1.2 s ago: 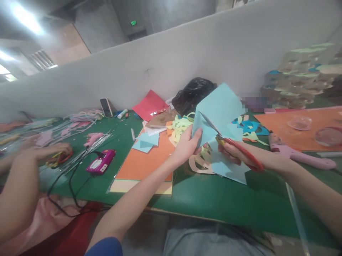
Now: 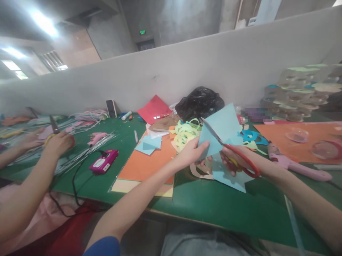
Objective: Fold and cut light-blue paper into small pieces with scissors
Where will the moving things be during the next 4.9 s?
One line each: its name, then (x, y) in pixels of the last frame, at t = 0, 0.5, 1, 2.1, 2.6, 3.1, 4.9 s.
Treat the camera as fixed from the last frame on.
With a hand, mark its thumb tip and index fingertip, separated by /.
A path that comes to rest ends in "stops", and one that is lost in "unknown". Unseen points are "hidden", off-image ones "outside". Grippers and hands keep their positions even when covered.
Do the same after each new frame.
red and yellow handled scissors: (227, 148) (228, 146) (236, 139) (293, 114) (271, 117) (233, 139) (238, 132)
light-blue paper sheet: (218, 129) (210, 142) (212, 140) (243, 146) (227, 139) (219, 156) (212, 134)
left hand: (212, 141)/(208, 147) (221, 154)/(206, 135) (211, 141)/(209, 144) (234, 147)/(238, 132) (223, 141)/(222, 137) (216, 158)/(211, 160) (205, 135)/(204, 135)
right hand: (215, 150)/(227, 163) (215, 149)/(224, 160) (221, 146)/(229, 154) (266, 116)/(273, 130) (252, 122)/(256, 126) (221, 147)/(227, 148) (226, 135)/(236, 145)

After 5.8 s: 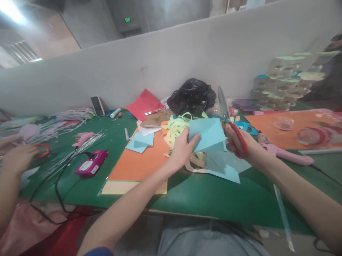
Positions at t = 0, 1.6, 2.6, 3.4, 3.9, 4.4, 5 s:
red and yellow handled scissors: (229, 124) (227, 125) (224, 128) (223, 129) (225, 127) (229, 123) (259, 112)
light-blue paper sheet: (207, 134) (135, 137) (139, 138) (145, 140) (148, 138) (151, 137) (143, 139)
light-blue paper sheet: (223, 165) (223, 165) (223, 165) (223, 165) (223, 165) (223, 165) (229, 154)
left hand: (199, 134)/(195, 135) (128, 137)/(128, 135) (136, 139)/(134, 140) (141, 141)/(134, 135) (141, 141)/(137, 140) (145, 130)/(145, 129) (205, 132)/(209, 124)
right hand: (222, 124)/(230, 138) (217, 131)/(218, 141) (214, 134)/(218, 142) (214, 134)/(217, 143) (214, 133)/(219, 142) (219, 128)/(221, 137) (244, 111)/(240, 124)

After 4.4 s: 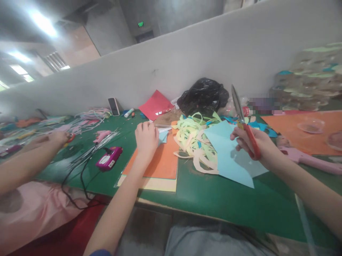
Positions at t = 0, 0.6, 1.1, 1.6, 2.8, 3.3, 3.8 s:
red and yellow handled scissors: (243, 123) (278, 112) (277, 111) (274, 112) (246, 124) (260, 118) (268, 118)
light-blue paper sheet: (162, 135) (154, 137) stops
light-blue paper sheet: (231, 155) (242, 156) (251, 164) (252, 165) (219, 106) (230, 112) (239, 114)
left hand: (156, 129)/(155, 127) (216, 132)/(220, 124) (216, 131)/(213, 132) (222, 151)/(217, 146) (194, 118)/(189, 115) (208, 131)/(207, 117) (211, 137)/(219, 119)
right hand: (231, 128)/(234, 137) (260, 111)/(255, 124) (263, 111)/(254, 124) (260, 114)/(251, 126) (230, 126)/(231, 129) (242, 120)/(245, 126) (245, 119)/(250, 124)

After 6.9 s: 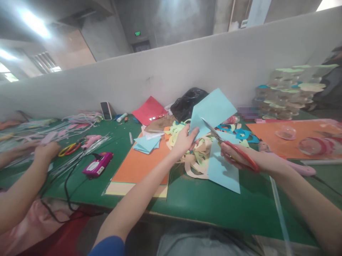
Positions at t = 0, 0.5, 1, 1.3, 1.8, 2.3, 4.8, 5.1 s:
red and yellow handled scissors: hidden hidden hidden (221, 141) (222, 141) (223, 143) hidden (294, 115)
light-blue paper sheet: (213, 112) (212, 113) (216, 115) (216, 115) (216, 117) (218, 119) (211, 131) (233, 144)
left hand: (198, 127)/(196, 131) (199, 128)/(197, 131) (204, 130)/(200, 134) (205, 131)/(200, 135) (206, 133)/(202, 138) (208, 135)/(203, 139) (209, 133)/(209, 128) (228, 140)/(230, 140)

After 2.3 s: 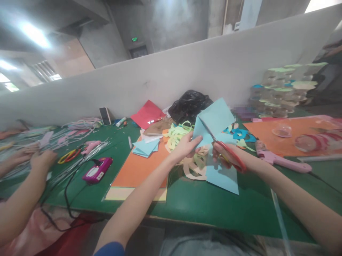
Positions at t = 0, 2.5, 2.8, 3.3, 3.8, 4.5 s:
red and yellow handled scissors: (219, 144) hidden (285, 114) (285, 111) (276, 113) (251, 122)
light-blue paper sheet: (213, 121) (208, 132) (230, 144) (236, 147) (236, 146) (198, 129)
left hand: (204, 136)/(200, 141) (206, 135)/(206, 129) (225, 141)/(227, 141) (222, 146)/(228, 139) (224, 146)/(225, 145) (193, 129)/(189, 129)

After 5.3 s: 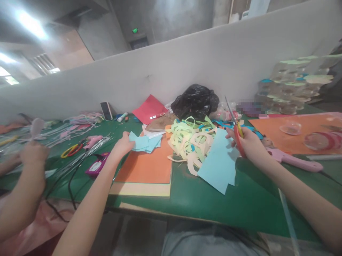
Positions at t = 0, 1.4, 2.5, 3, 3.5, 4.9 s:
red and yellow handled scissors: (236, 127) (232, 128) (257, 115) (261, 116) (261, 116) (251, 119)
light-blue paper sheet: (140, 142) (149, 142) (151, 140) stops
light-blue paper sheet: (219, 162) (219, 162) (221, 160) (221, 133) (210, 104) (217, 149)
left hand: (134, 141)/(130, 136) (142, 138)/(143, 145) (229, 143)/(218, 137) (217, 118)/(214, 120) (200, 93)/(198, 94) (219, 160)/(216, 143)
right hand: (224, 131)/(231, 136) (221, 135)/(228, 139) (239, 120)/(244, 128) (245, 117)/(248, 126) (245, 117)/(246, 128) (235, 123)/(239, 130)

